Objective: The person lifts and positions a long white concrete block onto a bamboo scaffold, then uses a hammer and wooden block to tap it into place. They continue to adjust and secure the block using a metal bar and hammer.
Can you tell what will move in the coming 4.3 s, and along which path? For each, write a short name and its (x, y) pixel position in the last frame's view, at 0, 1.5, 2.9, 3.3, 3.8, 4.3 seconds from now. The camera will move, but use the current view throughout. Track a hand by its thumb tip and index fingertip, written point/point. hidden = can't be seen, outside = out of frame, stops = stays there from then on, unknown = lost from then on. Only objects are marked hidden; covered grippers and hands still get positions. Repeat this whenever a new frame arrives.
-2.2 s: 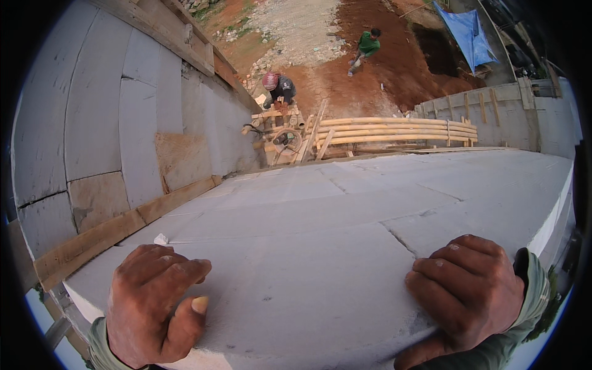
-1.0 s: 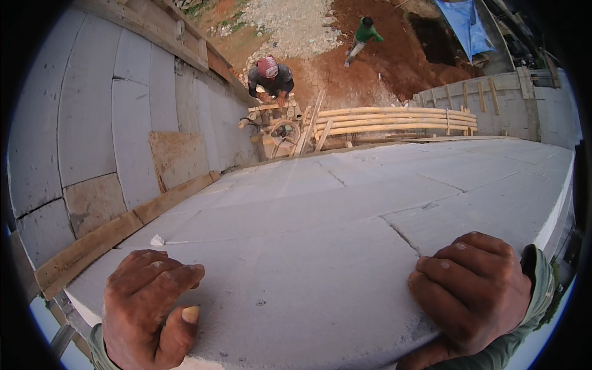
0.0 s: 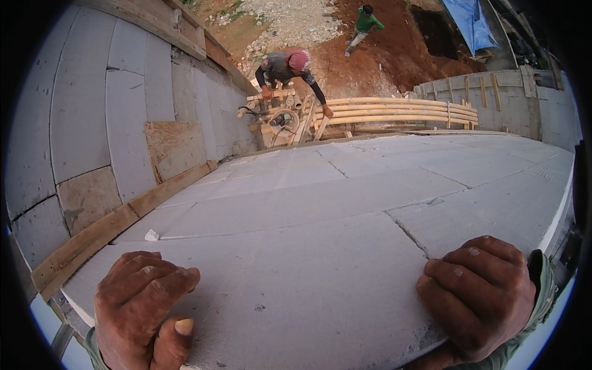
left hand: (189, 323)/(188, 280) (188, 320)/(187, 285) (186, 323)/(187, 285) (197, 303)/(201, 283) (227, 298)/(220, 237) (235, 288)/(236, 220)
right hand: outside/(440, 284) outside/(438, 283) outside/(437, 283) (408, 364)/(447, 272) (428, 332)/(457, 224) (431, 331)/(461, 230)

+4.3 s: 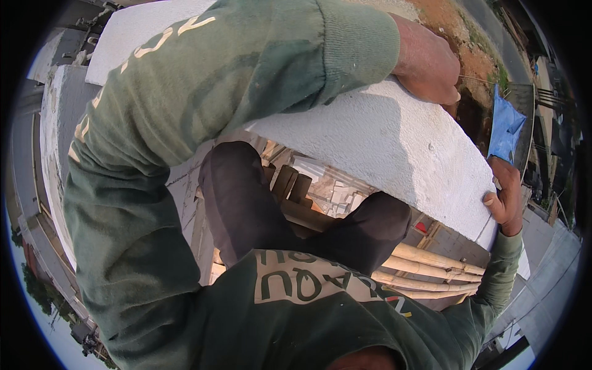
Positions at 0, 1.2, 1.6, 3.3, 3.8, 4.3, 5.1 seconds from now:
wooden beam: (392, 102) (392, 102) (392, 102) (466, 8) (546, 77) hidden (94, 197)
left hand: (451, 97)/(430, 84) (411, 96)/(380, 89) (415, 92)/(378, 89) (466, 56)/outside unknown
right hand: (484, 199)/(488, 164) (489, 203)/(477, 159) (449, 79)/(457, 54) unknown

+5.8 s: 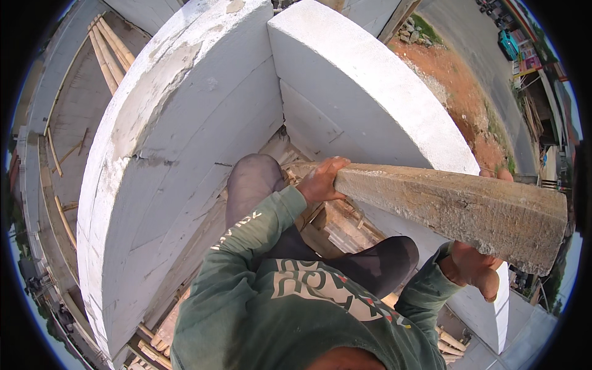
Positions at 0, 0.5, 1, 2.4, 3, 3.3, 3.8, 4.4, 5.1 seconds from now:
wooden beam: (421, 199) (386, 170) (385, 191) (375, 196) (377, 193) (361, 211) (382, 173) (263, 77) (261, 80)
left hand: (346, 196)/(350, 161) (326, 164)/(326, 135) (331, 182)/(334, 153) (316, 168)/(324, 149) (320, 164)/(326, 144) (313, 169)/(323, 151) (317, 171)/(310, 141) (280, 113)/(271, 100) (275, 104)/(261, 99)
right hand: (482, 318)/(528, 196) (426, 221)/(463, 150) (433, 247)/(485, 170) (417, 287)/(491, 223) (422, 278)/(477, 215) (393, 296)/(462, 249) (404, 212)/(448, 127) (243, 89)/(280, 56) (280, 135)/(291, 126)

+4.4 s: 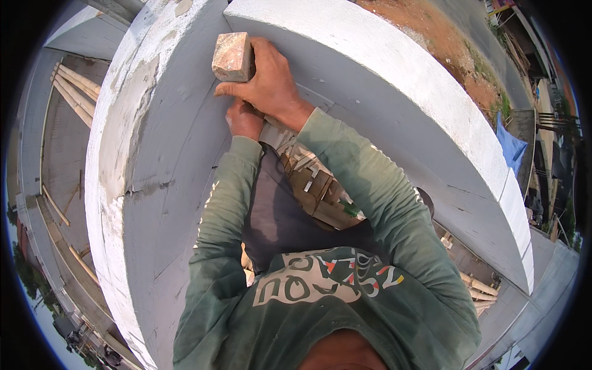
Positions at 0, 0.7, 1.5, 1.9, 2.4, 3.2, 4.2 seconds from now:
wooden beam: (235, 69) (234, 72) (215, 72) (276, 46) (294, 55) (274, 69) (278, 61)
left hand: (263, 100)/(251, 90) (256, 92)/(240, 90) (249, 90)/(241, 100) (267, 114)/(275, 110) (268, 108)/(275, 101) (270, 109)/(275, 102) (273, 109)/(286, 103)
right hand: (217, 89)/(246, 44) (270, 122)/(279, 110) (256, 108)/(256, 112) (266, 102)/(274, 109) (267, 99)/(275, 100) (230, 66)/(235, 37) (248, 93)/(239, 51)

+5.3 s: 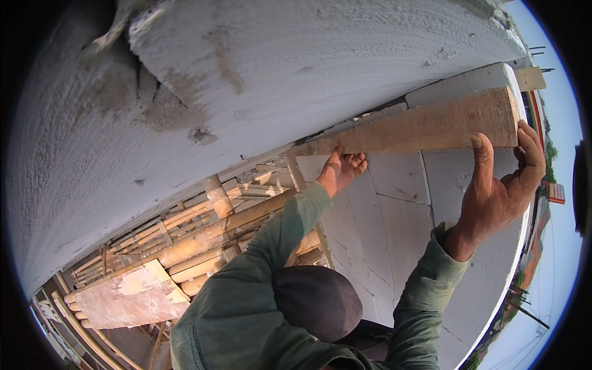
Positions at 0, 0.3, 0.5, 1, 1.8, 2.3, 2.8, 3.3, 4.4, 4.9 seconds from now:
wooden beam: (412, 129) (409, 111) (404, 122) (408, 119) (405, 105) (468, 169) (569, 254) (522, 282) (546, 117) (545, 94)
left hand: (338, 142)/(348, 145) (334, 135)/(344, 146) (333, 140)/(346, 148) (327, 132)/(349, 144) (320, 129)/(345, 140) (303, 156)/(326, 155) (291, 275)/(346, 207) unknown
right hand: (467, 136)/(515, 129) (466, 99)/(499, 89) (466, 117)/(495, 92) (445, 146)/(504, 101) (447, 91)/(485, 85) unknown

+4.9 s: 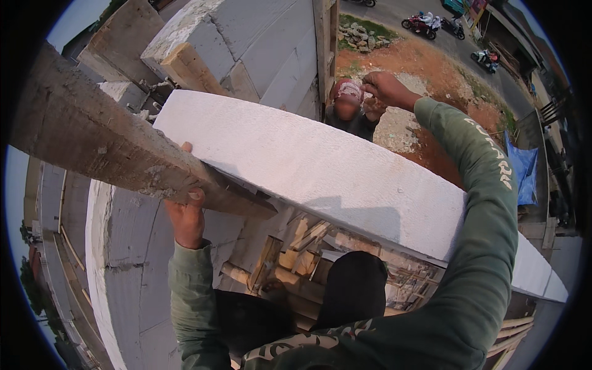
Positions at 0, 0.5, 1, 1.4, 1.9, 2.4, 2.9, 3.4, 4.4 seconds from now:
wooden beam: (130, 153) (140, 143) (148, 155) (168, 157) (295, 145) (263, 186) (244, 162) (217, 144) (231, 156)
bunch of long nails: (372, 96) (311, 202) (293, 185) (313, 185) (286, 187) stops
left hand: (198, 190)/(177, 150) (202, 189)/(192, 170) (228, 205)/(210, 193) (237, 209)/(218, 198) (272, 209)/(259, 205) (275, 203)/(262, 197) (266, 192)/(262, 195) (254, 193)/(256, 196) (264, 192)/(266, 190)
right hand: (362, 88)/(367, 85) (320, 183)/(331, 167) (317, 171)/(308, 166) (342, 185)/(328, 174) (178, 288)/(168, 208) (217, 207)/(200, 189) (184, 173)/(170, 170) (167, 157)/(148, 129) (179, 163)/(166, 138)

